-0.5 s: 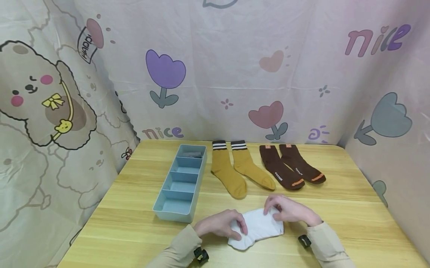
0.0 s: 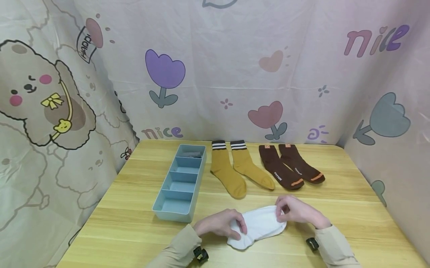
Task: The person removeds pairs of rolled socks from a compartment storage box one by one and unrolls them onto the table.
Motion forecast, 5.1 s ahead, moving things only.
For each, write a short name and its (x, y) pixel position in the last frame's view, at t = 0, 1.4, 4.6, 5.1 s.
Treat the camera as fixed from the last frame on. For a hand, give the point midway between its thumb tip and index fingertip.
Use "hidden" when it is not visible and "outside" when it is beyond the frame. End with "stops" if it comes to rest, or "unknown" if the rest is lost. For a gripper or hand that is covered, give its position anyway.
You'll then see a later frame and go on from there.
white sock: (259, 224) (277, 221) (336, 210) (341, 212)
white sock: hidden (277, 234) (314, 227) (314, 227)
left hand: (238, 240) (249, 209) (306, 200) (293, 195)
right hand: (275, 222) (301, 230) unknown

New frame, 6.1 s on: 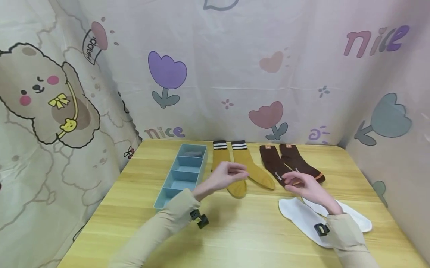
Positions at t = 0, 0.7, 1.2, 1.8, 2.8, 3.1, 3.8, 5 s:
gray sock: (193, 154) (193, 154) (193, 154) (193, 154) (193, 154) (193, 154) (188, 161) (186, 158)
blue compartment storage box: (183, 179) (183, 179) (183, 179) (183, 179) (182, 189) (182, 191) stops
left hand: (244, 173) (171, 159) (166, 170) (164, 174) (164, 180) (164, 183) stops
right hand: (282, 185) (256, 167) (242, 164) (231, 165) (193, 156) (185, 160) (183, 165) (181, 162)

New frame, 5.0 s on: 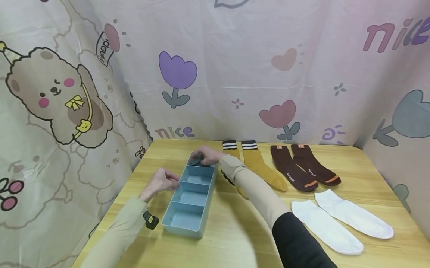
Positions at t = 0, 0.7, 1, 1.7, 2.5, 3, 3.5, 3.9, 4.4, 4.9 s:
gray sock: (197, 159) (205, 160) (215, 178) (239, 209) (247, 217) (249, 222) (249, 222) stops
blue compartment storage box: (191, 194) (187, 192) (184, 191) stops
left hand: (174, 185) (168, 184) (165, 184) (212, 209) (233, 223) (234, 225) (234, 227) (239, 230) (244, 240) (244, 245)
right hand: (191, 163) (198, 162) (207, 178) (232, 209) (244, 217) (248, 223) stops

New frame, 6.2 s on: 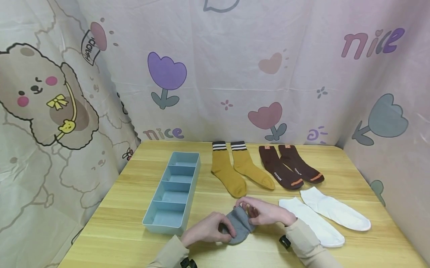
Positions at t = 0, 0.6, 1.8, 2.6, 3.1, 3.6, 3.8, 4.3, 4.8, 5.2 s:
gray sock: (239, 224) (239, 229) (237, 228) (236, 228) (236, 227) (233, 225) (232, 225) (231, 227) stops
gray sock: hidden hidden hidden hidden (239, 241) (234, 240) (233, 240) (229, 241) (226, 247) (228, 244)
left hand: (228, 242) (226, 238) (221, 236) (217, 232) (213, 229) (211, 220) (209, 216) (207, 212) (206, 210) (206, 205)
right hand: (240, 218) (240, 220) (244, 225) (250, 224) (252, 226) (250, 228) (248, 230) (248, 238) (247, 244) (245, 246)

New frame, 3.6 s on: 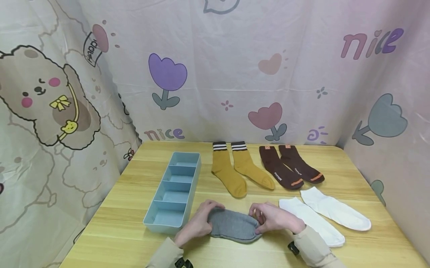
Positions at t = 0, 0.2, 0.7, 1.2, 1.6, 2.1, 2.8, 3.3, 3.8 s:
gray sock: (233, 225) (232, 224) (231, 226) (229, 229) (228, 227) (230, 224) (247, 220) (260, 225) (262, 224)
gray sock: (234, 238) (232, 238) (229, 239) (226, 245) (227, 242) stops
left hand: (211, 219) (209, 215) (207, 212) (206, 210) (207, 205) (209, 200) (220, 201) (234, 215) (233, 212)
right hand: (250, 228) (248, 229) (248, 238) (247, 244) (245, 245) (248, 244) (269, 235) (281, 236) (283, 236)

